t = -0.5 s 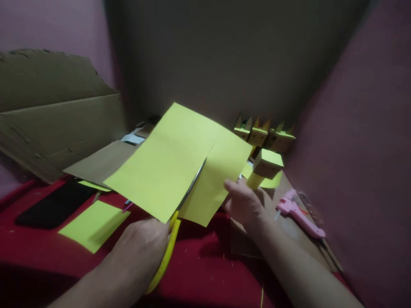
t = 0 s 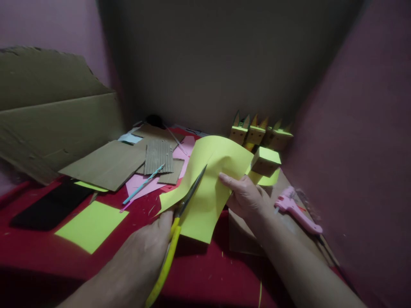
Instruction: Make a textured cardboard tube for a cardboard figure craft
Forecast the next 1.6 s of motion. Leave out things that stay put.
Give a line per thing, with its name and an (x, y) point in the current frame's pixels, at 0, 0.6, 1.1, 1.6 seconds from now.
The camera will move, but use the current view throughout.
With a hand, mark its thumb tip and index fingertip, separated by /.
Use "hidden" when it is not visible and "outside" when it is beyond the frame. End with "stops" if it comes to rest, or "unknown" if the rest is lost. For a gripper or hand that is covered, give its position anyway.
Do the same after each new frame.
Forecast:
large yellow paper sheet: (191, 171) (180, 191) (175, 193) (172, 194)
yellow paper strip: (213, 190) (209, 195) (209, 200) (210, 199)
right hand: (219, 175)/(215, 166) (218, 179)/(215, 168) (217, 183)/(212, 169) (217, 184)/(213, 168)

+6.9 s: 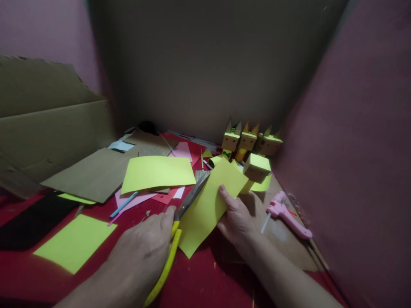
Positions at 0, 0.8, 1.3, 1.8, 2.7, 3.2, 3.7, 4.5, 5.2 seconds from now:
scissors with red and yellow handles: (177, 221) hidden hidden (100, 173) (95, 179) stops
yellow paper strip: (209, 205) (207, 206) (202, 212) (205, 215) (235, 224) (215, 226) (172, 216) stops
textured corrugated cardboard piece: (201, 177) (201, 177) (201, 177) (201, 177) (176, 150) (158, 131) (184, 142) (209, 175) (206, 172)
right hand: (220, 185)/(215, 179) (219, 184)/(214, 181) (219, 184)/(214, 181) (216, 198)/(216, 184) (230, 195)/(227, 185) (218, 195)/(217, 191) (199, 170)/(208, 162) (207, 190)/(205, 180) (213, 193)/(205, 184)

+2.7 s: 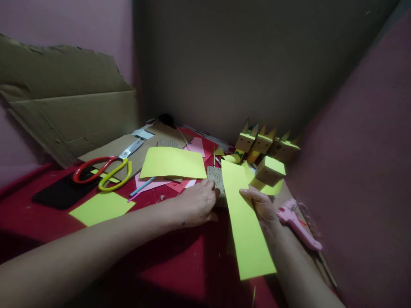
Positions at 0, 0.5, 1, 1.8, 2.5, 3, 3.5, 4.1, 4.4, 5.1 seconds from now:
yellow paper strip: (245, 218) (225, 216) (197, 216) stops
textured corrugated cardboard piece: (195, 142) (182, 122) (204, 135) (224, 169) (222, 165) (219, 155) (219, 155) (216, 155) (214, 157) (211, 159)
right hand: (240, 192)/(238, 183) (229, 191)/(228, 187) (213, 164)/(222, 158) (220, 183)/(218, 175) (225, 187)/(218, 177) (225, 184)/(223, 171) (222, 180)/(225, 175) (214, 190)/(214, 169) (213, 193)/(215, 171) (212, 188)/(211, 173)

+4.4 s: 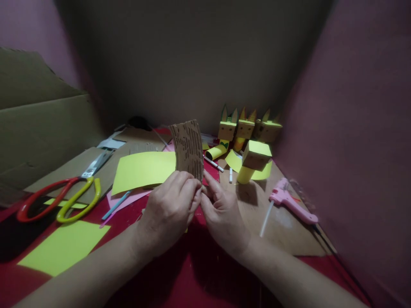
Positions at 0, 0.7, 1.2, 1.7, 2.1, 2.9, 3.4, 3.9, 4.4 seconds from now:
textured corrugated cardboard piece: (189, 153) (186, 156) (184, 157) (191, 163) (195, 159) (190, 158) (193, 159) (194, 160) (195, 162)
left hand: (199, 190)/(202, 191) (192, 184)/(191, 188) (199, 185)/(194, 190) (188, 180)/(190, 181) (198, 188)/(200, 189) (191, 190)/(190, 198) (197, 187)/(193, 197) (196, 189)/(194, 194) (194, 189)/(194, 195)
right hand: (198, 194)/(197, 169) (195, 189)/(194, 172) (195, 192)/(190, 183) (201, 187)/(200, 189) (198, 187)/(203, 189) (195, 191)/(199, 196) (196, 191)/(200, 197) (199, 188)/(206, 188) (200, 183)/(204, 187)

